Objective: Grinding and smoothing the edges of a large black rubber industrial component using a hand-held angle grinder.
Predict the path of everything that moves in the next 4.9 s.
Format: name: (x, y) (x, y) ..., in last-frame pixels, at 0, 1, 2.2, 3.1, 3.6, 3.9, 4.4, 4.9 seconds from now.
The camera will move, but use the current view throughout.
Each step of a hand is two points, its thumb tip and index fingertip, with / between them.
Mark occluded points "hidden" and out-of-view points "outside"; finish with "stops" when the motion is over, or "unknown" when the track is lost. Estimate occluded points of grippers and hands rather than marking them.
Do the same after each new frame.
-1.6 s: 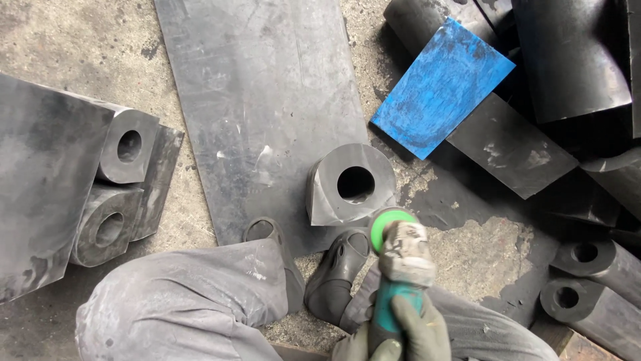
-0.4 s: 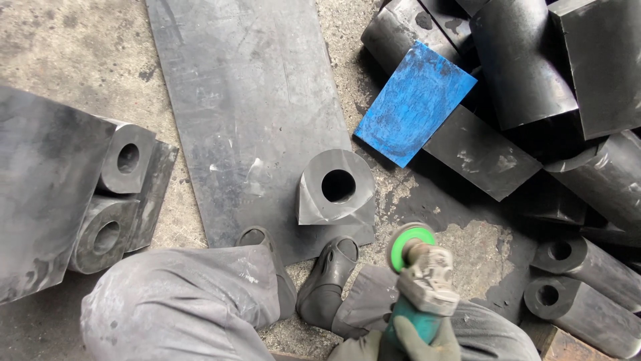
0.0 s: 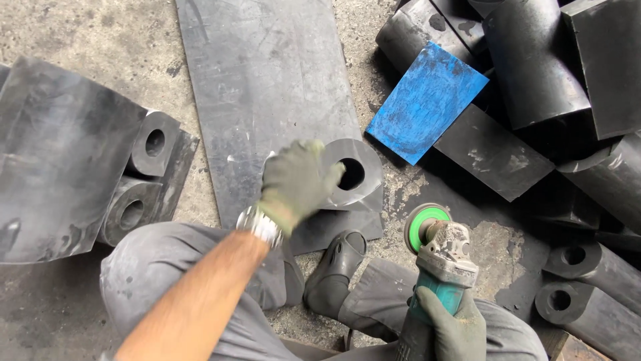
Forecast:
teal angle grinder with green disc: (444, 269) (387, 276) (365, 251) (389, 259) (406, 264) (402, 251) (395, 263) (362, 241)
black rubber block with round bore: (346, 178) (348, 200) (352, 195) (349, 199) (351, 200) (349, 199) (348, 198) (350, 192)
left hand: (340, 174)/(312, 170) (314, 188)/(327, 171) (315, 190)/(312, 182) stops
right hand: (424, 294)/(437, 274) (367, 305)/(395, 282) (350, 283)/(376, 258) (368, 292)/(395, 266) (387, 293)/(409, 271) (381, 286)/(399, 264) (378, 296)/(400, 271) (348, 272)/(368, 250)

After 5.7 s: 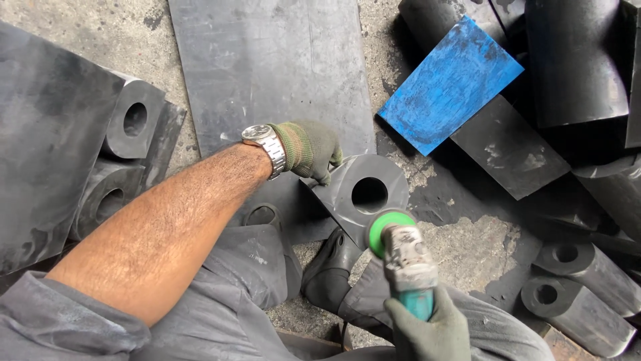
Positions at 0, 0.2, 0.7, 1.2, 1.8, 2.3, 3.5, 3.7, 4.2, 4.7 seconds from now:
teal angle grinder with green disc: (409, 268) (401, 272) (426, 268) (420, 285) (404, 276) (400, 275) (394, 263) (381, 260) (377, 254) (394, 253)
left hand: (323, 182)/(330, 169) (321, 182)/(327, 167) (323, 182)/(325, 169) (350, 182)/(338, 163) (354, 185)/(348, 164) (332, 189)/(347, 170) (310, 187)/(354, 161) stops
right hand: (386, 303)/(409, 278) (384, 307)/(405, 280) (401, 304)/(419, 275) (400, 320)/(419, 288) (381, 309)/(401, 285) (382, 306)/(402, 278) (371, 297)/(395, 271) (365, 297)/(389, 266) (359, 292)/(381, 263) (368, 284)/(392, 260)

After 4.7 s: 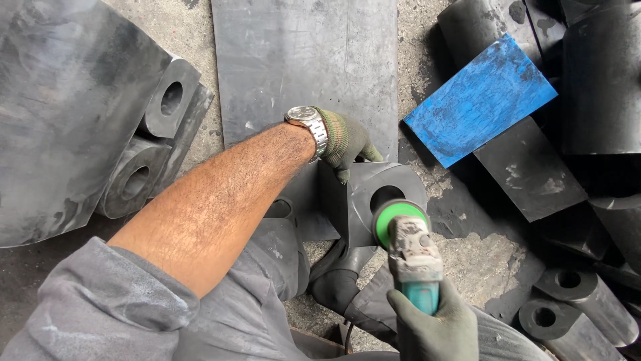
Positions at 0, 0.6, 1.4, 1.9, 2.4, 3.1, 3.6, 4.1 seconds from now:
teal angle grinder with green disc: (414, 262) (400, 254) (406, 261) (393, 267) (412, 272) (432, 279) (428, 275) (410, 275)
left hand: (337, 184)/(383, 163) (338, 179)/(379, 164) (342, 175)/(375, 161) (343, 172)/(375, 165) (340, 168)/(371, 162) (339, 167)/(370, 157) stops
right hand: (386, 290)/(409, 268) (380, 285)/(399, 260) (385, 292)/(405, 263) (374, 299)/(399, 266) (394, 305)/(420, 277) (404, 307)/(429, 281) (399, 305)/(421, 284) (389, 305)/(416, 276)

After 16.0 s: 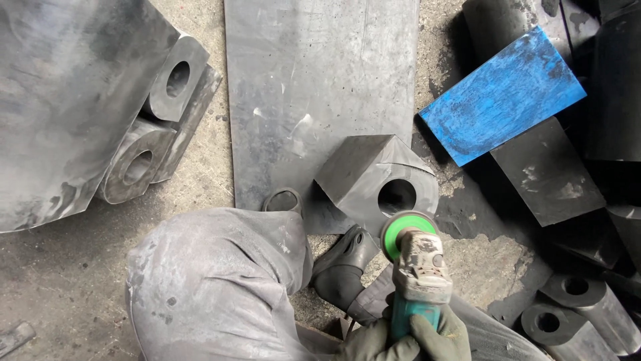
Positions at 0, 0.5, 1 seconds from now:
teal angle grinder with green disc: (421, 278) (420, 278) (458, 298)
right hand: (417, 317)/(410, 290) (413, 319)/(406, 292) (453, 335)/(435, 299)

